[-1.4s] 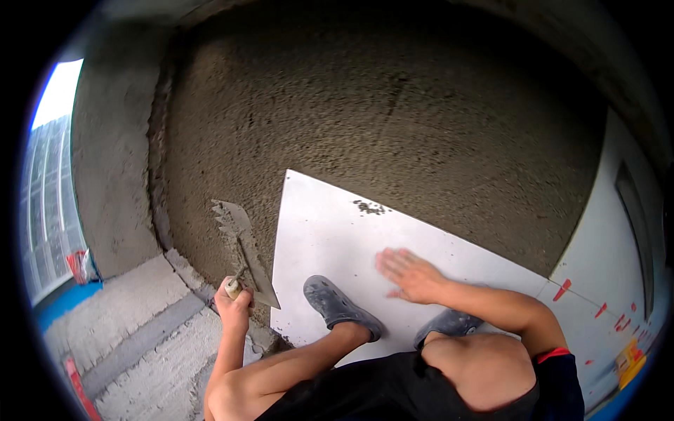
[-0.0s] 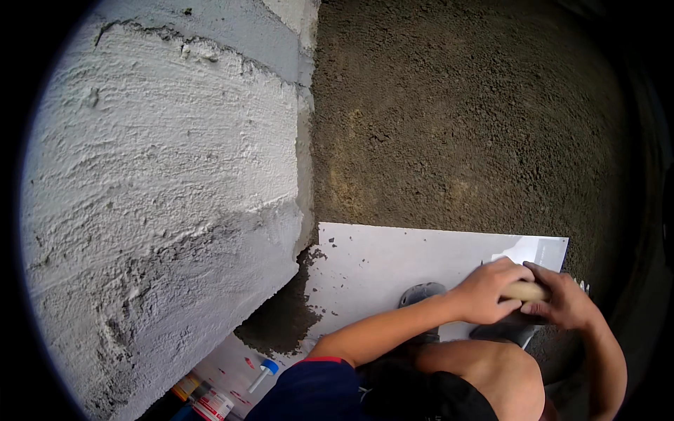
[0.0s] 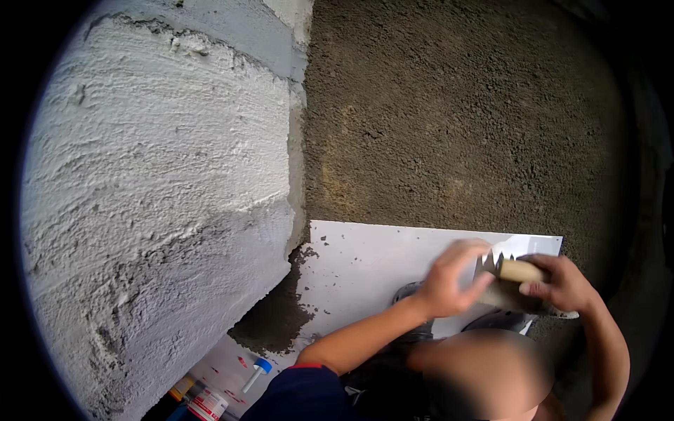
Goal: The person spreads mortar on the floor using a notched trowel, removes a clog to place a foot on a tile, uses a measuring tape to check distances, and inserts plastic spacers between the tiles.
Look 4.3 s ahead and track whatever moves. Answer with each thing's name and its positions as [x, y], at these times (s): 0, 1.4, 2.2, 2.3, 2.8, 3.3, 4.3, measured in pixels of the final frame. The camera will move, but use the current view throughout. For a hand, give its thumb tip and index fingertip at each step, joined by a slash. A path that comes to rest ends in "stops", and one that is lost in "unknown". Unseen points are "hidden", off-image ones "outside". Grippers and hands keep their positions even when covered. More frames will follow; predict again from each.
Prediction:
notched trowel with wooden handle: [520, 280] [333, 205] [344, 204] [340, 205] [332, 207] [392, 211] [540, 222]
left hand: [482, 281]/[483, 255] [370, 250]/[339, 239] [367, 250]/[335, 237] [367, 250]/[335, 237] [366, 251]/[335, 238] [364, 251]/[333, 237] [354, 251]/[329, 237]
right hand: [523, 297]/[527, 260] [326, 217]/[338, 203] [338, 215]/[349, 200] [333, 217]/[344, 202] [326, 218]/[337, 203] [389, 225]/[398, 211] [542, 236]/[536, 221]

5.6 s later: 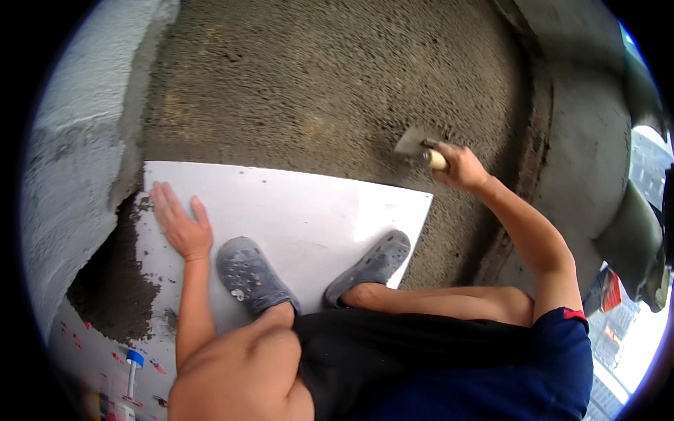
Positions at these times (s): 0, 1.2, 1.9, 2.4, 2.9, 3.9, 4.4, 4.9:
notched trowel with wooden handle: [430, 154] [218, 155] [338, 158] [434, 128] [398, 124] [320, 159] [326, 94] [258, 81]
right hand: [434, 172]/[433, 156] [221, 179]/[221, 157] [323, 190]/[317, 167] [439, 139]/[436, 124] [476, 124]/[455, 124] [321, 194]/[330, 179] [331, 148]/[342, 135] [260, 125]/[276, 117]

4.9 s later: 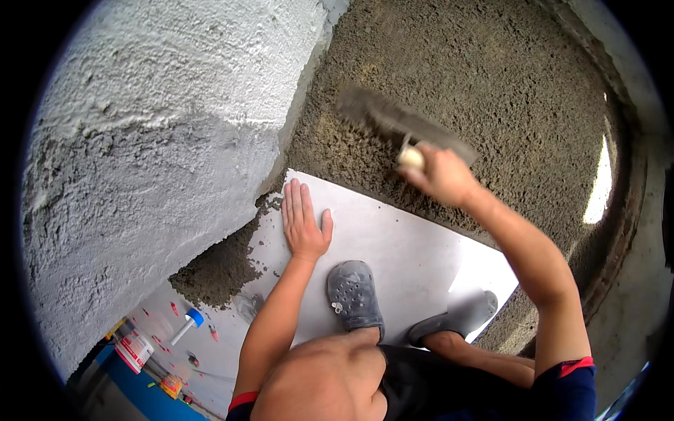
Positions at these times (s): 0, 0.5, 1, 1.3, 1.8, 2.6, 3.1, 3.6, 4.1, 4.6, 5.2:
notched trowel with wooden handle: [406, 128] [371, 151] [533, 97] [419, 87] [546, 109] [468, 175] [586, 236] [453, 148] [587, 149] [566, 313] [557, 113]
right hand: [404, 170]/[417, 165] [368, 186]/[382, 177] [494, 104]/[498, 117] [398, 106]/[412, 109] [525, 145]/[528, 146] [457, 214]/[461, 203] [572, 243]/[574, 245] [446, 178]/[448, 166] [566, 138]/[569, 146] [566, 306]/[557, 305] [568, 119]/[552, 127]

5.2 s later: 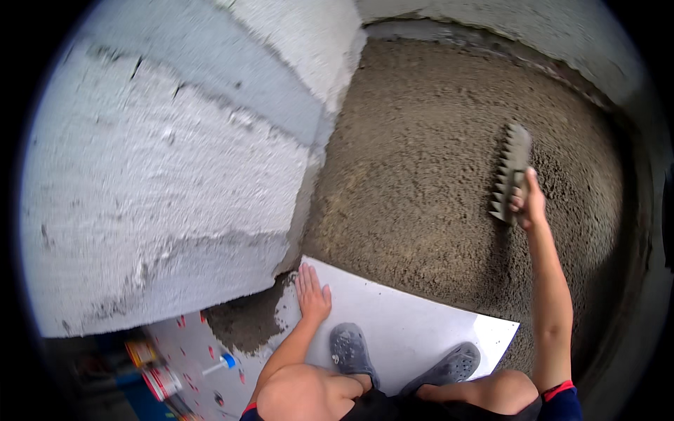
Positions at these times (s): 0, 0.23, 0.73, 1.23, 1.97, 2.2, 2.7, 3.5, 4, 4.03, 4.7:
notched trowel with wooden handle: [512, 175] [388, 189] [396, 117] [372, 190] [342, 313] [285, 317] [259, 322] stops
long steel ruler: hidden hidden outside outside outside outside outside outside [236, 407] [233, 405] [405, 337]
left hand: [327, 288]/[309, 269] [330, 314]/[310, 297] [311, 354]/[301, 344] [319, 358]/[315, 352] [345, 360]/[349, 357] [308, 381]/[311, 378] outside [174, 408]/[171, 403] [274, 389]/[269, 387] [289, 380]/[288, 378] [343, 356]/[344, 353]
right hand: [530, 173]/[518, 186] [393, 185]/[400, 204] [401, 133]/[417, 131] [377, 180]/[393, 193] [357, 318]/[368, 309] [277, 314]/[287, 314] [339, 332]/[338, 329] [211, 360]/[204, 346] outside outside [468, 339]/[473, 339]

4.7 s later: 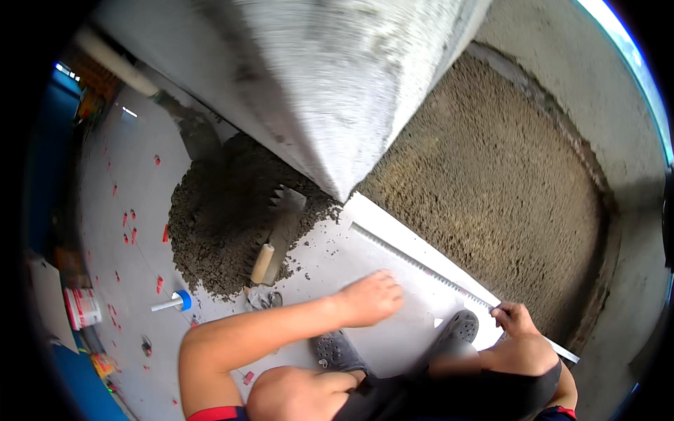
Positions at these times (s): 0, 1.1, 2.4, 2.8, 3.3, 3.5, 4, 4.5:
long steel ruler: [461, 290] [471, 258] [506, 280] [506, 283] [487, 286] [505, 283] [507, 284] [487, 271]
left hand: [387, 307]/[386, 305] [396, 232]/[366, 208] [372, 224]/[338, 195] [371, 223]/[337, 193] unknown
right hand: [493, 312]/[493, 315] [469, 284]/[472, 289] [510, 321]/[514, 316] [509, 321]/[513, 315] [509, 319]/[513, 315] [509, 319]/[512, 315] [510, 320]/[513, 316] [515, 322]/[520, 319]

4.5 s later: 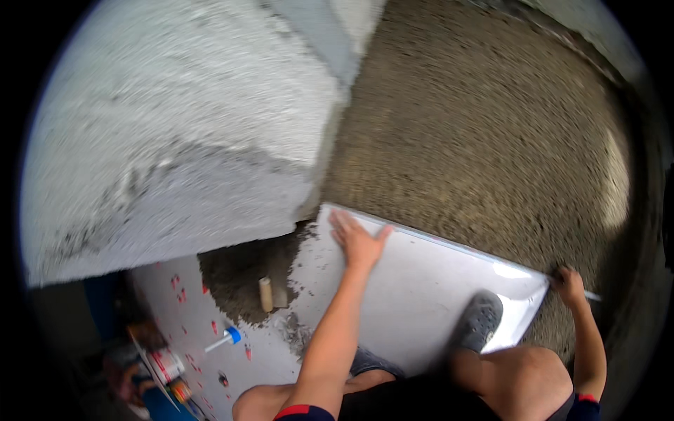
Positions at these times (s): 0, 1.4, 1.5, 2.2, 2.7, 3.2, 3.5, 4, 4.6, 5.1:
long steel ruler: [479, 254] [484, 252] [484, 252] [483, 250] [481, 255] [480, 254] [480, 253] [464, 241] [476, 232] [539, 162]
left hand: [389, 228]/[339, 213] [393, 225]/[345, 210] [395, 224]/[345, 210] [403, 227]/[354, 208] [363, 226]/[319, 210] [368, 227]/[322, 213] [394, 226]/[344, 210] [395, 224]/[345, 210] unknown
right hand: [555, 281]/[560, 276] [553, 281]/[558, 275] [555, 281]/[560, 275] [557, 291]/[559, 286] [543, 278]/[546, 272] [545, 278]/[549, 271] [561, 284]/[563, 278] [561, 278]/[563, 271] [561, 278]/[564, 271] [607, 269]/[610, 268]

